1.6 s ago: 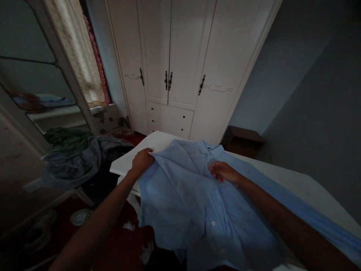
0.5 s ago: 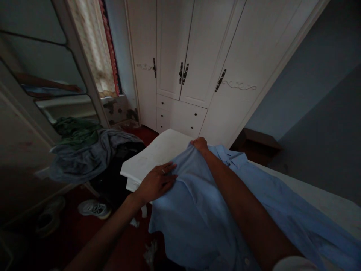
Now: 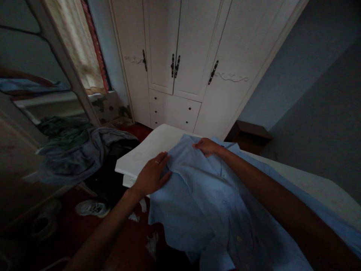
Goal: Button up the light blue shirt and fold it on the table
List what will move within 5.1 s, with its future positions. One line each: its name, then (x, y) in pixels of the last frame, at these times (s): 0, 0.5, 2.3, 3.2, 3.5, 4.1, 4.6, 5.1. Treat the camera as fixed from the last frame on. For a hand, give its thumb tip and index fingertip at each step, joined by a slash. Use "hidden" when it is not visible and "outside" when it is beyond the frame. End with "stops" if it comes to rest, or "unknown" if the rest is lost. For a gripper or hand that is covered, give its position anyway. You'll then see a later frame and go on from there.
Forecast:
light blue button-up shirt: (217, 194) (226, 197) (226, 206) (216, 190) (216, 189) (215, 189) (216, 191) (217, 193)
left hand: (170, 173)/(170, 156) (172, 172)/(170, 154) (181, 146)/(178, 149) (169, 159)/(163, 162) (170, 158)/(163, 161) (166, 157)/(164, 162) (166, 156)/(162, 158) (153, 178)/(150, 175)
right hand: (192, 146)/(197, 147) (259, 241)/(253, 223) (259, 228)/(266, 243) (190, 136)/(184, 138) (191, 135)/(185, 137) (185, 137)/(183, 138) (183, 136)/(184, 137) (198, 140)/(197, 138)

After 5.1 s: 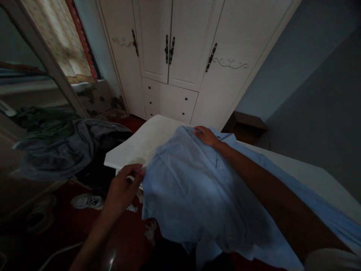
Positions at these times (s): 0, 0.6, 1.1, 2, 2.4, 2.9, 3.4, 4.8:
light blue button-up shirt: (212, 184) (225, 181) (235, 191) (226, 196) (228, 196) (227, 195) (222, 191) (219, 196)
left hand: (144, 172)/(142, 169) (225, 206)/(224, 180) (232, 219)/(233, 190) (210, 228)/(204, 235) (216, 236)/(208, 247) (212, 245)/(205, 245) outside (167, 167)/(164, 155)
right hand: (194, 132)/(192, 129) (273, 153)/(268, 151) (259, 221)/(257, 214) (253, 238)/(250, 243) (262, 246)/(258, 251) (260, 247)/(257, 256) (238, 256)/(240, 263) (242, 257)/(251, 270)

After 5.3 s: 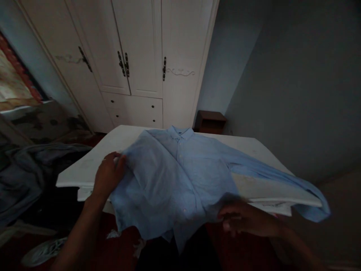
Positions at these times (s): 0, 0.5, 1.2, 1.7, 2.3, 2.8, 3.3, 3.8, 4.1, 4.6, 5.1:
light blue button-up shirt: (179, 175) (176, 176) (179, 174) (177, 171) (178, 170) (181, 167) (179, 169) (177, 170) (176, 169) (179, 169) (196, 173)
right hand: (222, 222)/(218, 223) (209, 141)/(206, 139) (204, 135)/(203, 136) (206, 132)/(206, 133) (260, 160)/(258, 156) (285, 170)/(280, 170) (256, 157)/(248, 152) (250, 179)/(249, 160) (263, 184)/(261, 167) (273, 177)/(275, 176) outside

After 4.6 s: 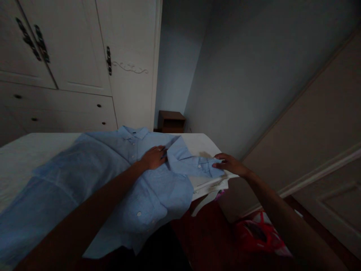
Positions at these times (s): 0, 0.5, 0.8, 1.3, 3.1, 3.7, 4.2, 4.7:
light blue button-up shirt: (129, 179) (126, 184) (124, 188) (119, 193) (135, 181) (138, 184) (132, 179) (129, 180)
left hand: (168, 158)/(169, 151) (166, 156)/(167, 149) (167, 149)/(170, 149) (161, 167)/(174, 168) outside outside unknown
right hand: (213, 165)/(215, 163) (251, 113)/(261, 103) (243, 99)/(246, 84) (215, 173)/(213, 137) (168, 146)/(170, 141) (173, 144)/(173, 144) (170, 143)/(171, 143) (183, 158)/(180, 150)

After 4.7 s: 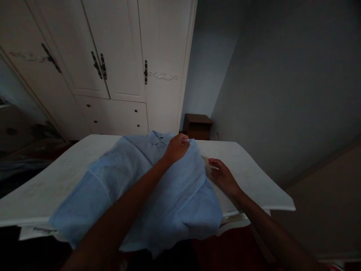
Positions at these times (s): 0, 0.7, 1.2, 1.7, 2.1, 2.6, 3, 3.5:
light blue button-up shirt: (155, 184) (158, 181) (158, 182) (159, 182) (159, 181) (159, 180) stops
left hand: (186, 144)/(188, 140) (193, 142)/(190, 143) (193, 140)/(189, 142) (192, 139)/(190, 138) (193, 139)/(194, 140) (194, 141)/(194, 142) (195, 140)/(195, 142) (192, 134)/(189, 139)
right hand: (211, 172)/(208, 161) (206, 173)/(203, 172) (207, 172)/(202, 163) (208, 170)/(202, 169) (212, 178)/(203, 170) (212, 180)/(203, 175) (203, 175)/(200, 169) (204, 175)/(202, 170)

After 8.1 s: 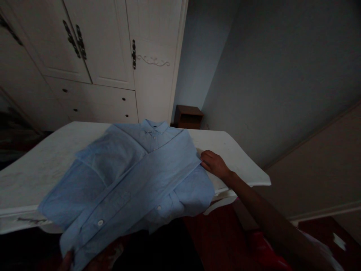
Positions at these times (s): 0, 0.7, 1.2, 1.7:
light blue button-up shirt: (149, 169) (151, 169) (153, 174) (154, 177)
right hand: (200, 161)/(199, 163) (204, 168)/(197, 164) stops

